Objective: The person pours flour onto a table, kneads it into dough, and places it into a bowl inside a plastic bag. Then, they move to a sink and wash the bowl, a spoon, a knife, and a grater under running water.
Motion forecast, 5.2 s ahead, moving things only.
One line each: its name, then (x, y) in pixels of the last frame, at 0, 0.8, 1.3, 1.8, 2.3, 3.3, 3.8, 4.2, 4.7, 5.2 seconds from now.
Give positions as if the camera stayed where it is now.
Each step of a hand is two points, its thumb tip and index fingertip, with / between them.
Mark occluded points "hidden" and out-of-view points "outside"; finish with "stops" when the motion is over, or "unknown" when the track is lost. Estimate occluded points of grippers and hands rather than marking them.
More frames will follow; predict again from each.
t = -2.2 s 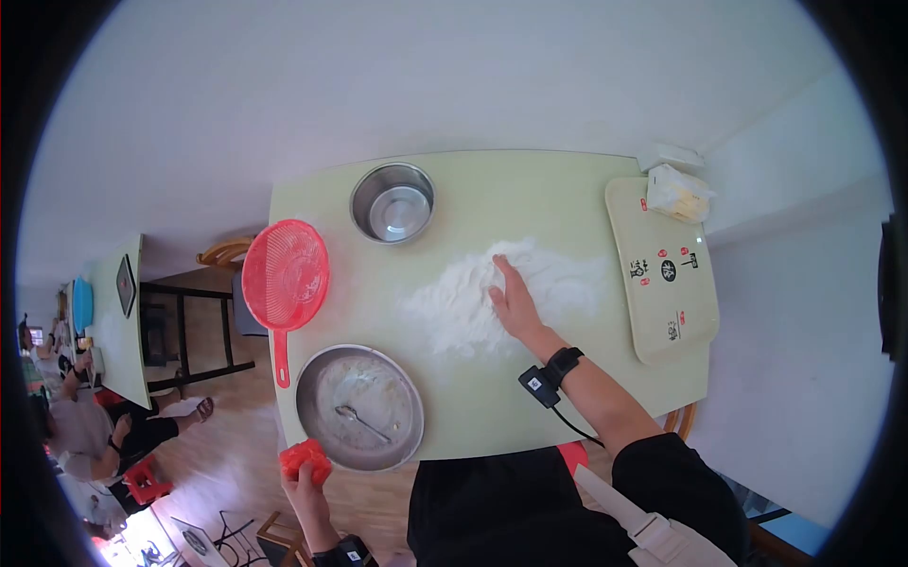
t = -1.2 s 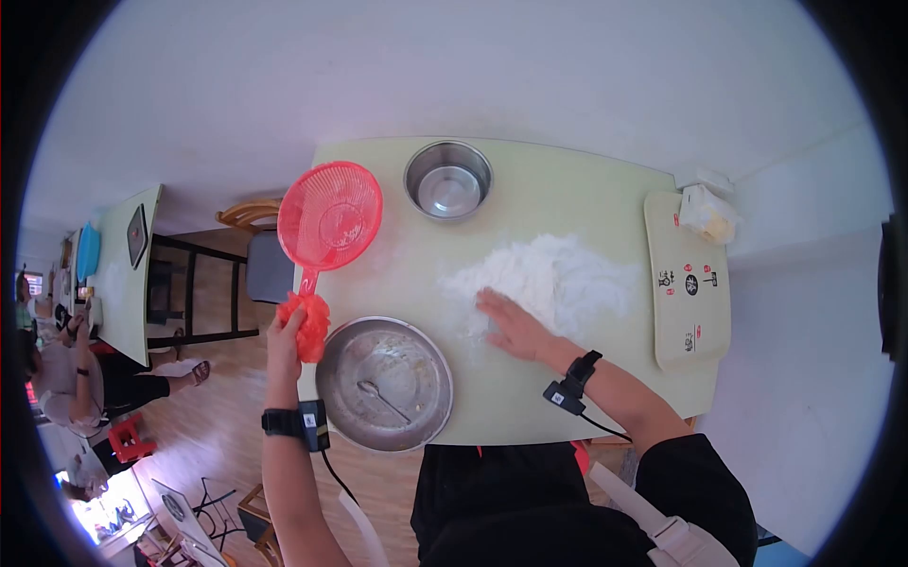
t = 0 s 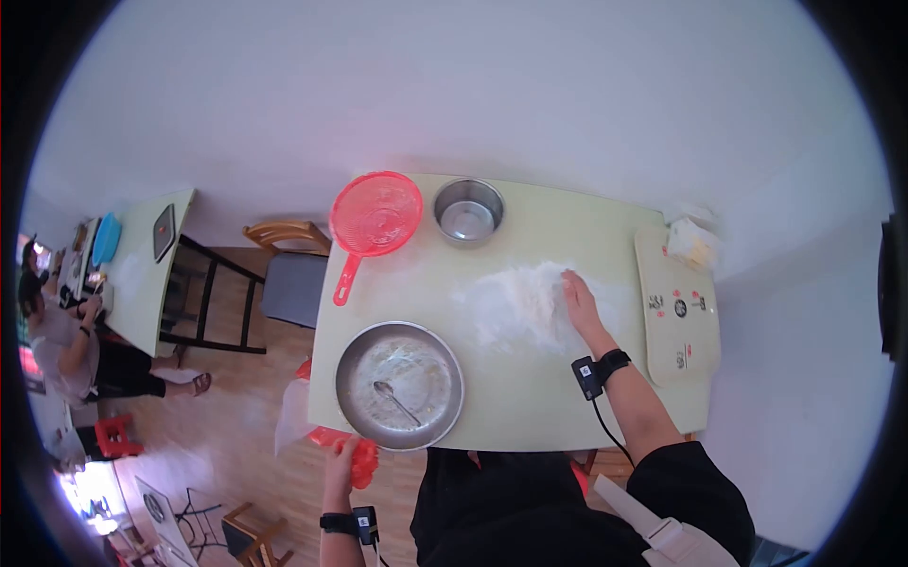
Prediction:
red plastic sieve: (376, 214) (376, 214) (374, 213) (426, 190) (397, 254) (363, 273) (363, 273) hidden hidden hidden
wide steel basin: (400, 386) (392, 406) (324, 421) (308, 394) (332, 365) (294, 518) outside outside outside outside
metal spoon: (396, 401) (393, 421) (327, 436) (310, 408) (332, 382) (307, 527) outside outside outside outside
crumpled red plastic bag: (355, 456) (397, 484) (328, 496) (304, 470) (311, 438) outside outside outside outside outside
left hand: (352, 440)/(355, 438) (381, 462)/(389, 462) (313, 473)/(320, 474) (293, 448)/(299, 452) (304, 418)/(312, 420) (324, 566)/(332, 564) outside outside outside outside
right hand: (564, 287)/(566, 273) (530, 266)/(529, 253) (344, 263)/(343, 272) (410, 268)/(407, 268) (410, 320)/(405, 321) (274, 390)/(272, 380) outside outside outside outside

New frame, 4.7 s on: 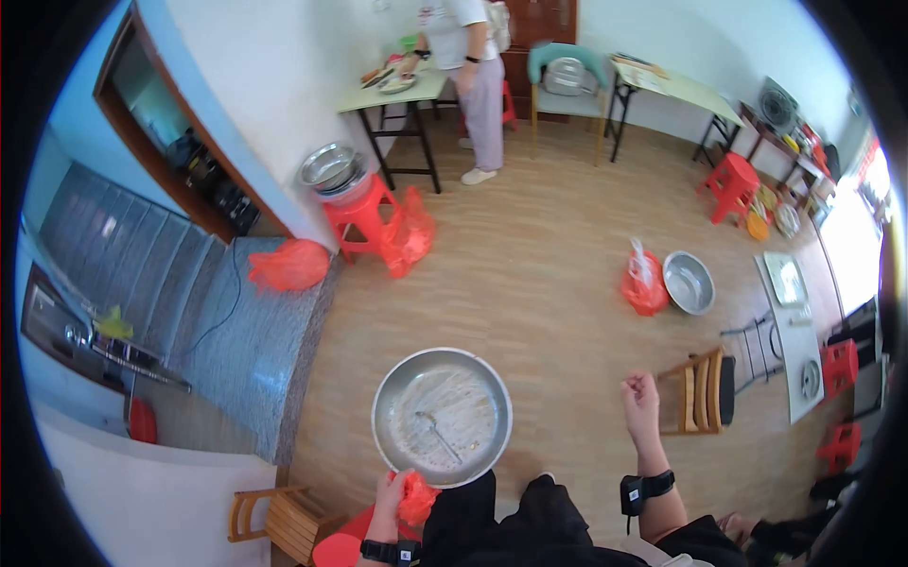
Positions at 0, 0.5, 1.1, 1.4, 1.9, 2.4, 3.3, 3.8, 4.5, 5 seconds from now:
wide steel basin: (441, 417) (325, 351) (265, 302) (263, 309) (256, 298) (254, 317) (188, 441) (192, 525) (203, 530) (202, 530)
metal spoon: (437, 432) (323, 365) (264, 306) (264, 312) (260, 298) (259, 314) (191, 430) (191, 517) (202, 524) (200, 523)
crumpled red plastic bag: (416, 499) (313, 417) (259, 330) (264, 326) (277, 299) (285, 300) (202, 403) (192, 497) (202, 508) (146, 455)
left hand: (403, 464)/(407, 466) (303, 395)/(309, 398) (249, 320)/(254, 322) (248, 330)/(253, 330) (263, 306)/(268, 306) (271, 308)/(275, 308) (194, 419)/(195, 415) (188, 508)/(190, 505) (202, 518)/(201, 514) (144, 458)/(149, 466)
right hand: (620, 380)/(624, 372) (400, 285)/(404, 277) (376, 120)/(377, 115) (370, 170)/(373, 170) (375, 189)/(375, 190) (327, 218)/(330, 218) (222, 304)/(223, 305) (170, 372)/(171, 373) (128, 414)/(130, 415) (124, 436)/(123, 448)

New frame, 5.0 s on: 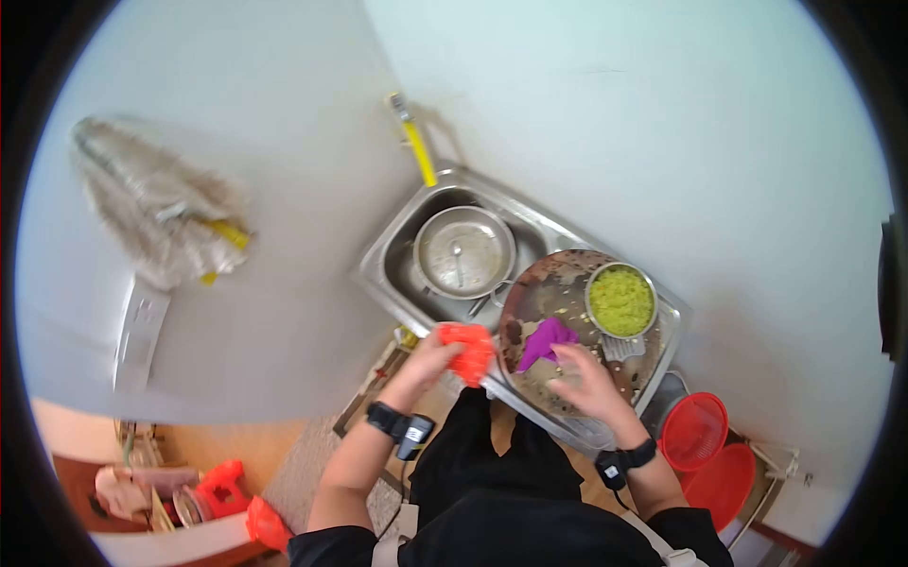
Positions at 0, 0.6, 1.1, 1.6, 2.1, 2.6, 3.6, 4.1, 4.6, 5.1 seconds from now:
crumpled red plastic bag: (467, 352) (529, 389) (334, 451) (328, 464) (374, 431) (483, 371) (510, 350) (593, 384) (683, 427) (686, 420)
left hand: (465, 341)/(465, 327) (347, 451)/(359, 443) (301, 477)/(320, 464) (301, 450)/(311, 466) (367, 409)/(376, 422) (510, 355)/(509, 347) (540, 326)/(540, 327) (591, 351)/(591, 346) (496, 351)/(500, 349) (479, 372)/(484, 370)
right hand: (556, 387)/(561, 349) (501, 378)/(506, 385) (309, 470)/(311, 456) (422, 486)/(424, 469) (625, 357)/(618, 364) (633, 333)/(632, 344) (641, 341)/(633, 356) (608, 401)/(615, 382) (692, 439)/(700, 426) (653, 344)/(655, 336)

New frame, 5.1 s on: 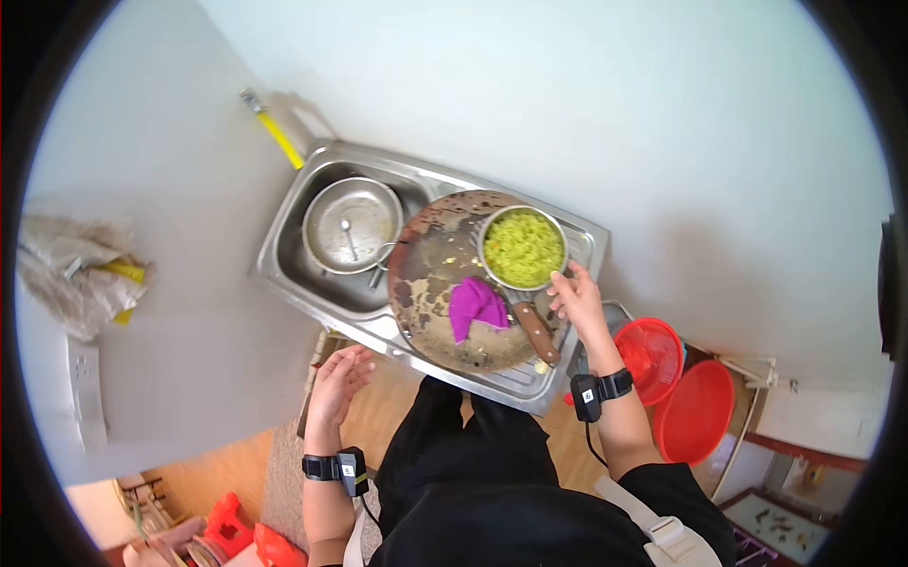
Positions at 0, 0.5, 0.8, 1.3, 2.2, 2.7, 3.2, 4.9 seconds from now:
steel bowl of chopped green vegetables: (522, 248) (524, 247) (556, 258) (643, 354) (552, 280) (524, 241) (502, 286) hidden
left hand: (348, 353)/(359, 349) (309, 371)/(319, 368) (308, 327)/(318, 324) (369, 304)/(380, 302) (401, 324)/(409, 325) (326, 279)/(335, 281) (334, 238)/(344, 241) unknown
right hand: (556, 281)/(562, 270) (549, 273)/(545, 272) (576, 291)/(568, 292) (648, 385)/(639, 384) (584, 306)/(577, 302) (546, 273)/(540, 272) (513, 330)/(514, 328) unknown

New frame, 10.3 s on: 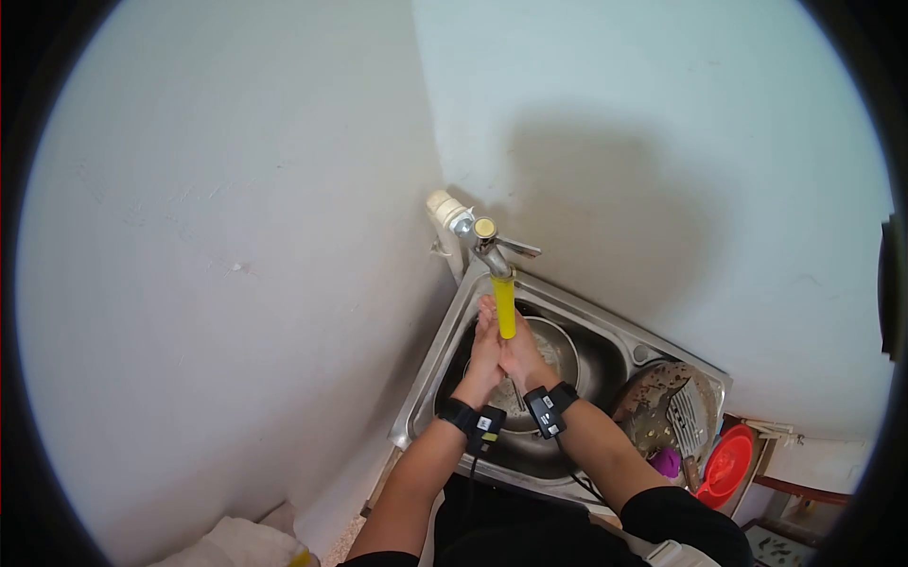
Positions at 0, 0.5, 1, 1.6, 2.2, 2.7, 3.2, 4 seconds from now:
wide steel basin: (522, 373) (522, 373) (526, 371) (545, 370) (489, 378) (471, 386) (459, 395) (506, 370)
metal spoon: hidden hidden hidden (518, 383) (568, 395) (553, 383) (538, 368) (580, 349)
small steel bowl with spoon: hidden hidden hidden hidden hidden (500, 372) (513, 376) (553, 373)
slim metal knife: hidden hidden hidden hidden (574, 393) (567, 382) (558, 370) (589, 359)
left hand: (499, 319)/(501, 309) (534, 311)/(529, 325) (482, 365)/(473, 354) (523, 337)/(520, 330) (442, 381)/(434, 362) (430, 400)/(418, 378) (416, 407)/(403, 388) (471, 370)/(456, 355)
right hand: (504, 304)/(495, 299) (540, 314)/(518, 315) (494, 325)/(500, 325) (517, 390)/(520, 384) (542, 417)/(551, 405) (518, 394)/(528, 388) (536, 388)/(548, 386) (576, 374)/(580, 371)

